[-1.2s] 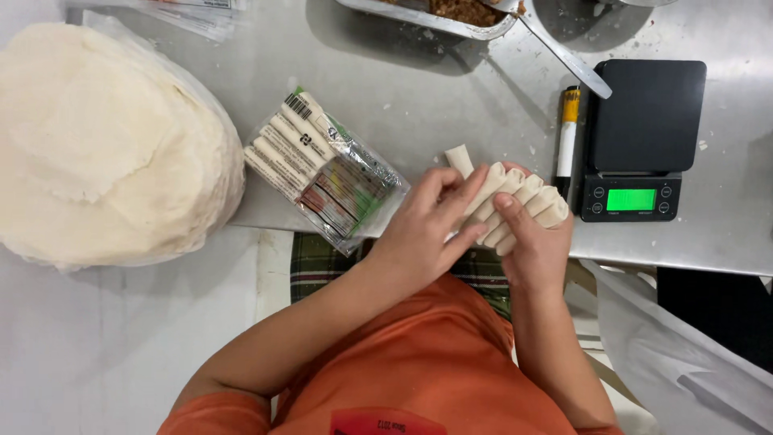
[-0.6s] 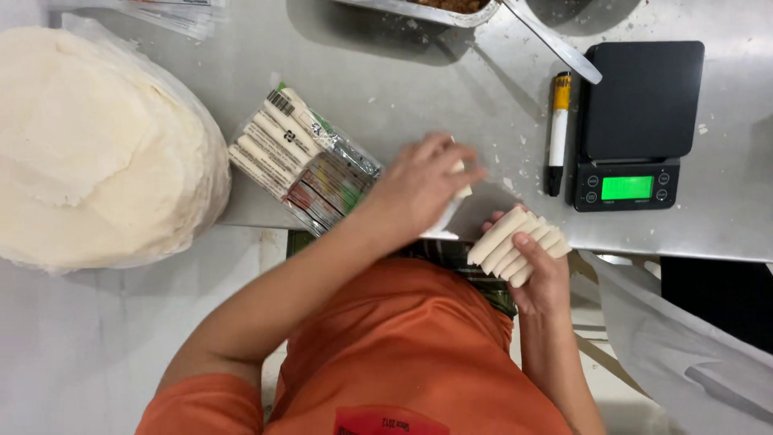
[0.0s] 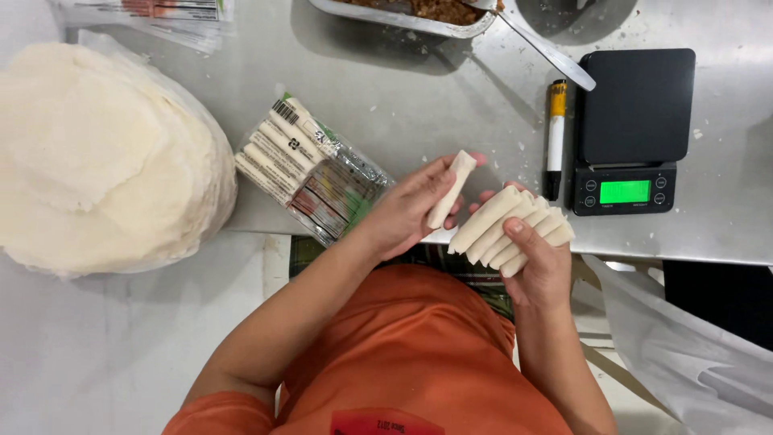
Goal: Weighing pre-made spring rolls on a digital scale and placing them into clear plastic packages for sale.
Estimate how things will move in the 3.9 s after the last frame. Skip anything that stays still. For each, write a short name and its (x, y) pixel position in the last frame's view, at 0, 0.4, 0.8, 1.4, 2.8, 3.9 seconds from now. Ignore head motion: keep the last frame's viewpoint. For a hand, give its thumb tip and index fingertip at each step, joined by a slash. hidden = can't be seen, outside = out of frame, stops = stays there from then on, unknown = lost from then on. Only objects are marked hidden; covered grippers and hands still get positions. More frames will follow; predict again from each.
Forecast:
bunch of spring rolls: (511, 231) (510, 242) (468, 198) (456, 209) (370, 170) (345, 156)
single spring roll: (451, 190) (464, 220) (389, 184) hidden hidden hidden
clear printed plastic package of spring rolls: (312, 169) (312, 169) (312, 169) (307, 171) (357, 142) (337, 126)
left hand: (454, 171)/(476, 156) (455, 220)/(488, 170) (457, 243)/(403, 115) (370, 242)/(359, 190) (338, 133)/(343, 92) (335, 201)/(337, 188)
right hand: (506, 222)/(509, 184) (495, 244)/(507, 200) (521, 308)/(593, 201) (452, 252)/(486, 184) (398, 213)/(412, 166) (357, 203)/(342, 154)

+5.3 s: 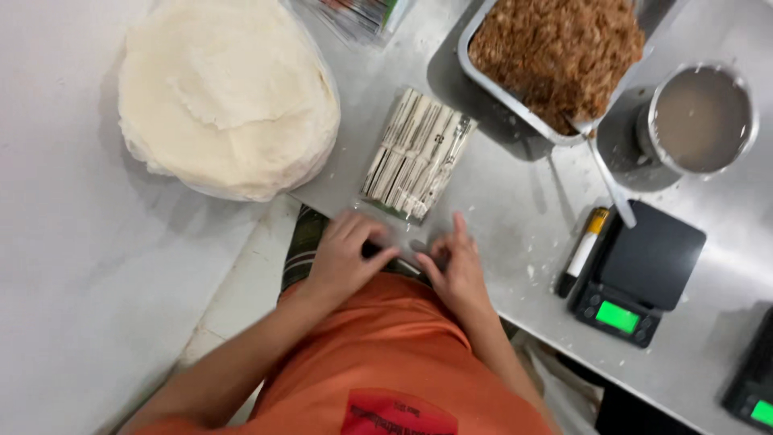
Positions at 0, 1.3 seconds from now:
left hand: (401, 248)/(391, 231) outside/(438, 0)
right hand: (422, 253)/(441, 237) (481, 261)/(480, 255)

